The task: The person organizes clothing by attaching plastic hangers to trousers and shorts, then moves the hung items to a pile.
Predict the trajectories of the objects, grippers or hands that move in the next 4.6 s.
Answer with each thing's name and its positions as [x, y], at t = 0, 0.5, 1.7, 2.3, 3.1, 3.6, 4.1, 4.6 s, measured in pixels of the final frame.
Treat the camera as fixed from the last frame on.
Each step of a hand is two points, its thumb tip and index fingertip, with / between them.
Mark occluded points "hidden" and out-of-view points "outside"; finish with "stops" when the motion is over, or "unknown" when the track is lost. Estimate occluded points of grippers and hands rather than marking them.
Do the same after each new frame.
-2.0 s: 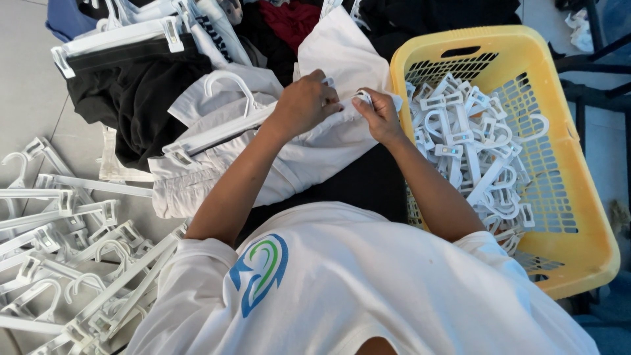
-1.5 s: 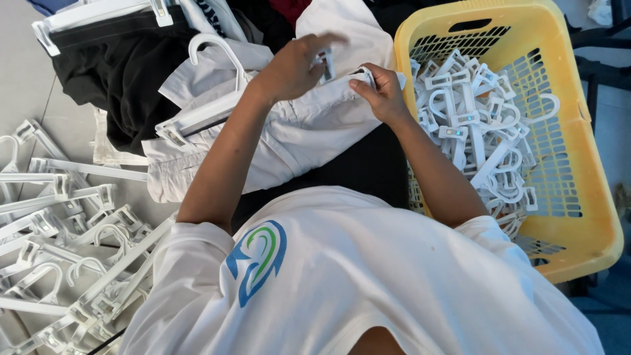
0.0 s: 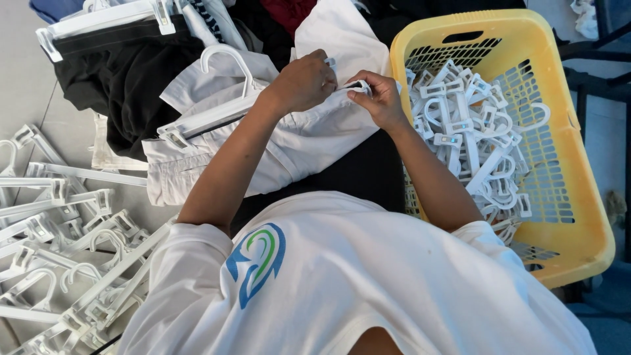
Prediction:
white plastic clip hanger: [242, 104] [243, 103] [245, 103] [246, 93] [248, 92] [248, 93] [254, 98] [255, 98]
left hand: [331, 83]/[332, 92] [346, 93]/[332, 92] [331, 82]/[335, 89] [336, 64]/[338, 52] [337, 49]/[322, 67] [336, 44]/[316, 68] [336, 56]/[332, 72] [337, 58]/[331, 72]
right hand: [347, 92]/[346, 87] [345, 90]/[345, 86] [346, 88]/[346, 89] [355, 80]/[358, 88] [357, 81]/[362, 92] [356, 81]/[363, 94] [355, 79]/[361, 88] [363, 75]/[359, 85]

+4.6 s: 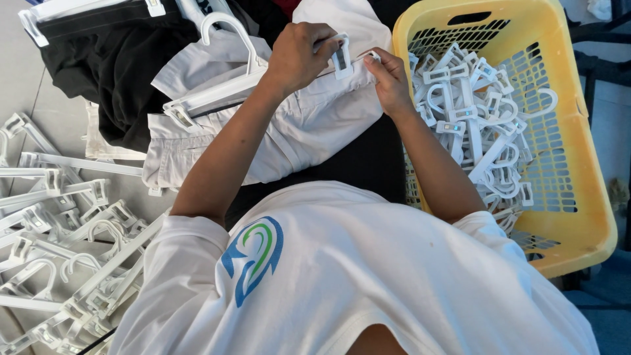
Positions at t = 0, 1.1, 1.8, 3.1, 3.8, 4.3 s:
white shorts: [288, 123] [291, 121] [292, 122] [277, 115] [263, 120] [247, 138]
white plastic clip hanger: [251, 82] [255, 85] [255, 88] [286, 63] [279, 59] [306, 91]
left hand: [337, 39]/[331, 54] [340, 51]/[334, 60] [339, 59]/[328, 68] [192, 102]/[157, 84] [166, 94]/[159, 97] [201, 124]/[191, 123]
right hand: [364, 57]/[360, 68] [361, 57]/[349, 50] [354, 60]/[344, 65] [380, 50]/[378, 44] [382, 12]/outside [244, 119]/[240, 106]

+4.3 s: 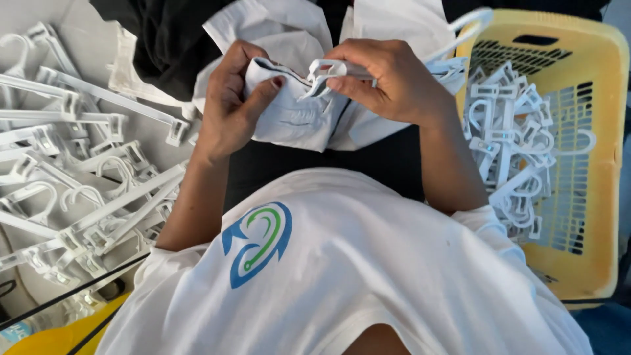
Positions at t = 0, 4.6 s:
white shorts: [320, 104] [153, 10]
left hand: [278, 77]/[266, 73] [239, 69]/[173, 35]

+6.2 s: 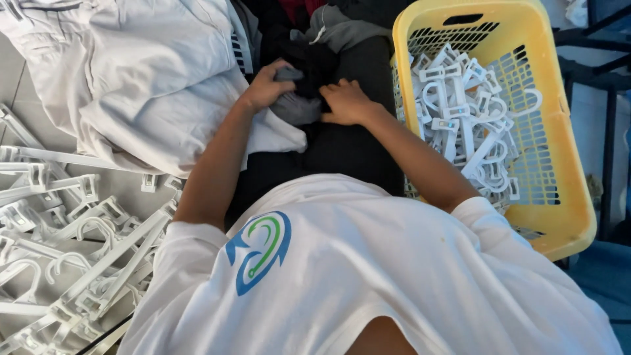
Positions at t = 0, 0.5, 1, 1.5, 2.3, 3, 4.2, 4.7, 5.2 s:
black shorts: [315, 69] [318, 69] [290, 116] [300, 62] [325, 61] [285, 102] [247, 45] [264, 64] [277, 61]
gray garment: [296, 101] [288, 140] [280, 116] stops
left hand: [295, 85]/[297, 74] [291, 84]/[301, 95] [294, 91]/[294, 79] [324, 17]/outside [300, 120]/[262, 71] [266, 114]/[268, 88] [145, 41]/[134, 40] [149, 38]/[148, 43] [200, 74]/[186, 50]
right hand: [320, 118]/[320, 93] [342, 62]/[329, 55] [286, 170]/[277, 175] [316, 101]/[312, 64] [322, 88]/[318, 67] [292, 127]/[286, 101] [331, 59]/[320, 39] [351, 29]/[348, 37] [373, 12]/[371, 18]

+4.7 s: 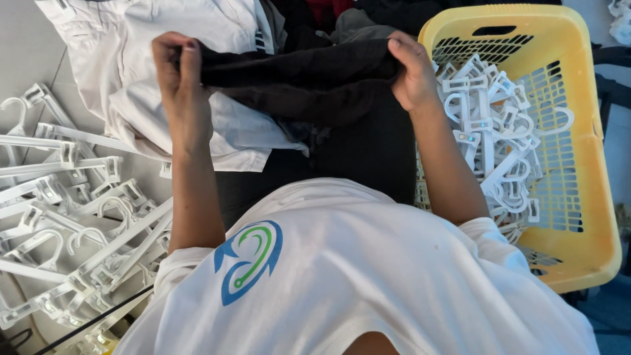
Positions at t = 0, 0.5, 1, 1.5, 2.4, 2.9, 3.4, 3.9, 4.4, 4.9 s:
black shorts: [301, 79] [313, 76] [305, 76] [307, 87] [284, 86] [292, 87] [305, 100] [302, 106] [312, 108] [329, 109]
left hand: [190, 44]/[188, 49] [234, 80]/[223, 57] [207, 58]/[202, 58] [213, 90]/[207, 88] [164, 91]/[199, 81] [164, 98]/[186, 98] [210, 87]/[197, 86] [206, 84]/[208, 79] [237, 83]/[244, 66] [308, 88]/[310, 81]
right hand: [390, 43]/[386, 51] [414, 27]/[411, 33] [400, 39]/[406, 29] [392, 45]/[396, 29] [375, 62]/[354, 74] [382, 66]/[386, 70] [397, 47]/[401, 51] [373, 57]/[381, 63] [371, 63]/[370, 62] [378, 63]/[374, 61]

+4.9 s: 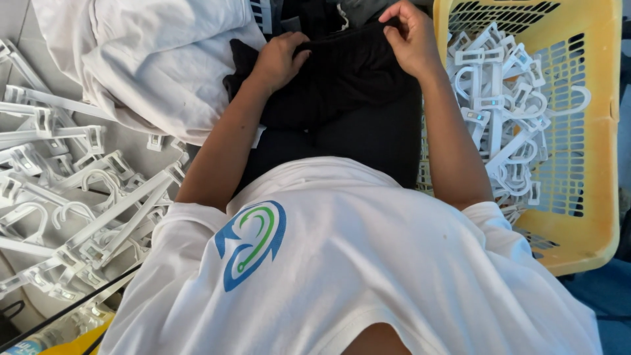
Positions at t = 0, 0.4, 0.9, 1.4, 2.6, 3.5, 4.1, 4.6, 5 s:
black shorts: [330, 79] [333, 78] [339, 75] [325, 81] outside [302, 93] [303, 91] [317, 77] [317, 77]
left hand: [307, 54]/[310, 46] [313, 51]/[314, 40] [306, 54]/[293, 40] [244, 60]/[236, 52] [174, 11]/outside [239, 95]/[228, 71] [287, 127]/[275, 91] [283, 125]/[270, 79] [153, 67]/[104, 34]
right hand: [387, 27]/[383, 24] [399, 27]/[388, 23] [420, 14]/[407, 10] [430, 13]/[418, 8] [504, 10]/[507, 2] [391, 90]/[385, 78] [345, 122]/[338, 103] [438, 57]/[438, 38] [472, 60]/[483, 45]

